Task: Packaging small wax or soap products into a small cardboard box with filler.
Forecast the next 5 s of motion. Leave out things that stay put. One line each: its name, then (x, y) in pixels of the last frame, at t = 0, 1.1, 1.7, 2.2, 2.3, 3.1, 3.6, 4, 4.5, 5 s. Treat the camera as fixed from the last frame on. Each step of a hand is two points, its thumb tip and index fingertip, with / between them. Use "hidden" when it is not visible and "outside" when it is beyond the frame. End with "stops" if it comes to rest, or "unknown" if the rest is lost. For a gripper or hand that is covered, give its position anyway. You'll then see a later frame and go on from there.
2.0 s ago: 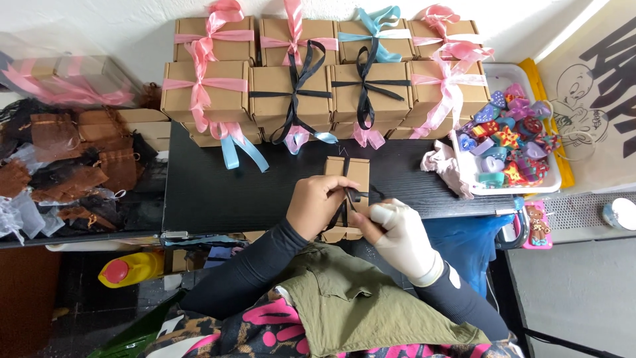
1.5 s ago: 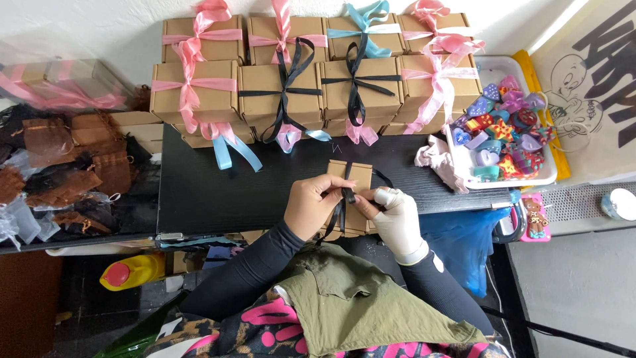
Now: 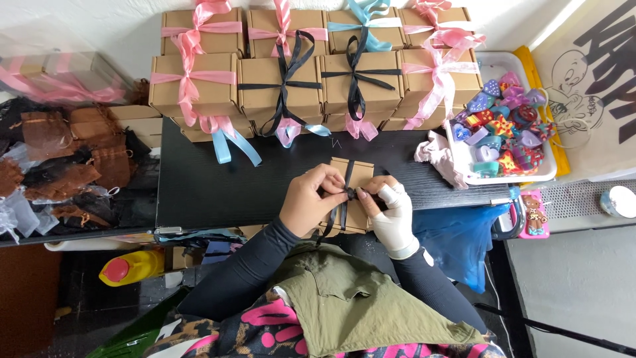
small closed cardboard box: (349, 195) (344, 196) (344, 196) (344, 196) (344, 196) (348, 204) (345, 202) (349, 191) (369, 186) outside
black satin ribbon: (349, 193) (338, 192) (345, 196) (343, 196) (343, 196) (346, 202) (343, 201) (346, 186) (376, 187) (460, 8)
left hand: (347, 196)/(338, 181) (307, 192)/(301, 189) (310, 194)/(304, 193) (308, 193)/(303, 193) (308, 195)/(303, 193) (308, 193)/(303, 190) (314, 205)/(310, 200) (348, 239)/(347, 230) (301, 197)/(298, 195) (292, 197)/(288, 196)
right hand: (358, 193)/(364, 193) (390, 185)/(386, 192) (375, 195)/(376, 202) (382, 197)/(387, 187) (386, 194)/(392, 186) (395, 188)/(397, 179) (361, 215)/(383, 183) (362, 230)/(354, 181) (378, 217)/(367, 162) (438, 53)/outside

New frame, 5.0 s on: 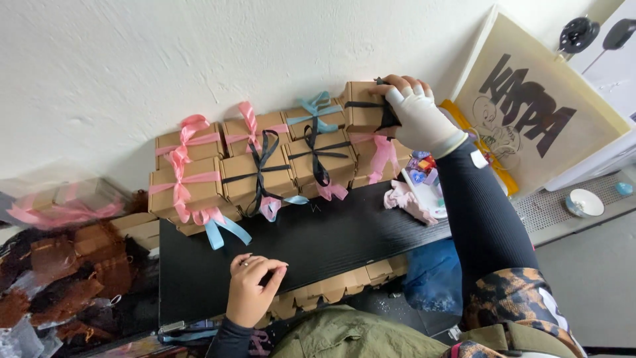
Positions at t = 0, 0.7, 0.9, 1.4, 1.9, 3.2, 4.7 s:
small closed cardboard box: (374, 105) (384, 123) stops
black satin ribbon: (384, 105) (398, 129) stops
open cardboard box with hinged lid: hidden hidden hidden hidden hidden (423, 328) (322, 247)
left hand: (284, 267)/(281, 268) (291, 272)/(290, 272) (293, 277)/(292, 276) (306, 274)/(305, 275) (301, 271)/(300, 271) (290, 265)/(289, 267) (284, 278)/(279, 273)
right hand: (379, 135)/(374, 89) (396, 133)/(388, 96) (401, 184)/(399, 162) (388, 295)/(386, 289) (385, 277)/(387, 272) (453, 343)/(430, 311) (454, 293)/(485, 290)

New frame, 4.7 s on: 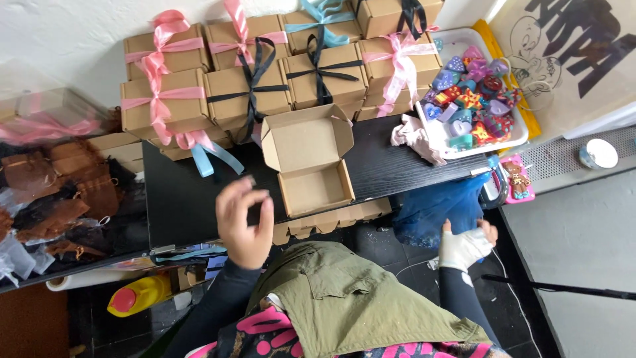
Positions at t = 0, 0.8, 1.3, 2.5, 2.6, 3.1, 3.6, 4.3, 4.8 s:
blue plastic bag: (437, 209) (436, 220) (422, 219) (413, 227) (408, 229) (431, 217) (409, 226) (412, 224) (426, 212)
clump of shredded paper filler: hidden hidden hidden (406, 221) (410, 221) (399, 218) (433, 209) (424, 221) (408, 227)
left hand: (267, 200)/(262, 195) (377, 265)/(379, 249) (371, 248)/(371, 246) (360, 239)/(362, 229) (361, 240)/(364, 230) (377, 251)/(370, 214) (368, 244)/(364, 235) (357, 241)/(361, 236) (378, 255)/(374, 211)
right hand: (445, 223)/(477, 220) (391, 210)/(383, 212) (361, 248)/(359, 241) (412, 214)/(411, 213) (420, 211)/(421, 207) (406, 213)/(405, 207) (439, 200)/(435, 198) (431, 222)/(426, 218) (401, 227)/(401, 223)

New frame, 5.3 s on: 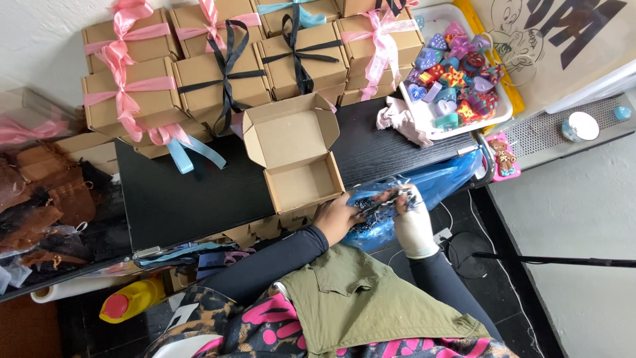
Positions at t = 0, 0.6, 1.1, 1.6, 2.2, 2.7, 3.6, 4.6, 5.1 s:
blue plastic bag: (422, 189) (405, 199) (422, 189) (402, 200) (406, 198) (418, 210) stops
clump of shredded paper filler: (399, 196) (455, 180) (399, 202) (414, 198) (442, 204) (370, 209) (262, 224) (281, 207) (300, 201)
left hand: (363, 220)/(360, 216) (354, 225)/(357, 210) (367, 218)/(365, 210) (365, 221)/(364, 221) (361, 225)/(364, 205) (343, 188)/(384, 205) (231, 191)/(257, 205) (245, 185)/(287, 153) (229, 176)/(268, 136)
right hand: (403, 197)/(393, 193) (477, 172)/(459, 172) (399, 195)/(384, 200) (403, 205)/(407, 199) (467, 181)/(449, 203) (358, 202)/(353, 175) (275, 235)/(268, 238) (266, 279)/(245, 247) (284, 235)/(272, 199)

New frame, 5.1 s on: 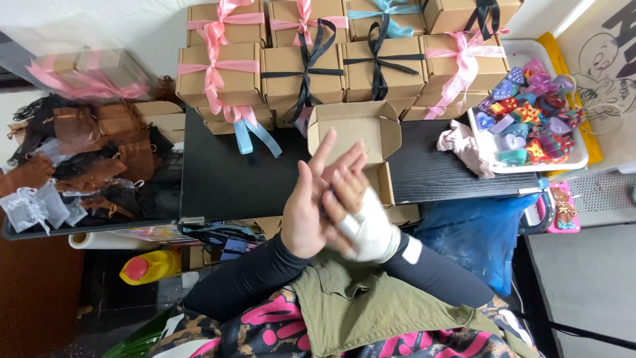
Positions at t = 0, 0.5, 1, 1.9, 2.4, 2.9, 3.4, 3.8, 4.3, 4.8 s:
clump of shredded paper filler: (352, 201) (374, 199) (339, 178) (348, 187) (344, 189) (349, 184) (343, 188) stops
left hand: (294, 161)/(335, 132) (371, 206)/(389, 175) (339, 201)/(341, 150) (346, 218)/(326, 195) (346, 224)/(324, 208) (353, 235)/(342, 199) (343, 229)/(330, 197) (339, 210)/(320, 192) (342, 215)/(327, 196) (343, 217)/(329, 192)
right hand: (325, 230)/(326, 192) (376, 209)/(396, 144) (385, 185)/(398, 151) (363, 227)/(372, 184) (350, 245)/(351, 198) (347, 239)/(350, 200) (353, 227)/(356, 191) (340, 233)/(349, 199) (343, 231)/(349, 190) (343, 225)/(353, 184)

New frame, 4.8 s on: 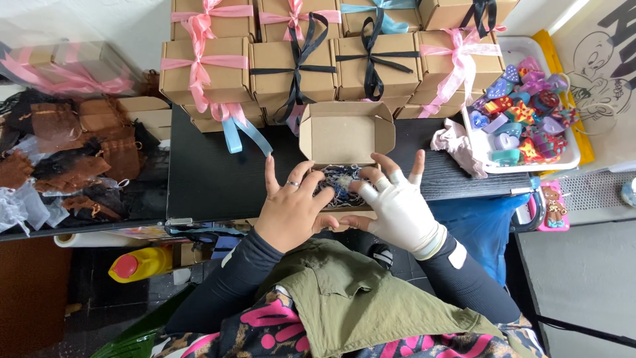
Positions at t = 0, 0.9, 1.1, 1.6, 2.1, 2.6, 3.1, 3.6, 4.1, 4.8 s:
clump of shredded paper filler: (340, 185) (345, 185) (354, 181) stops
crumpled pale pink cloth: (456, 146) (456, 146) (456, 146) (452, 163) (508, 125) (512, 118) (512, 120) (541, 119) (374, 221) (369, 208)
red and yellow star-shaped soap: (522, 112) (522, 112) (522, 112) (522, 112) (522, 112) (524, 108) (527, 104) (530, 100) (352, 201) (341, 211)
left hand: (342, 220)/(327, 194) (334, 222)/(318, 209) (332, 219)/(323, 208) (339, 210)/(339, 197) (341, 219)/(326, 179) (335, 209)/(326, 180) (332, 209)/(324, 179) (316, 200)/(306, 170) (345, 220)/(351, 185) (322, 206)/(338, 187)
right hand: (342, 227)/(351, 185) (361, 226)/(370, 203) (375, 208)/(382, 193) (445, 170)/(454, 156) (506, 127)/(515, 108) (503, 123)/(526, 109) (495, 130)/(527, 110) (508, 120)/(547, 99) (367, 203)/(360, 174) (356, 212)/(354, 189)

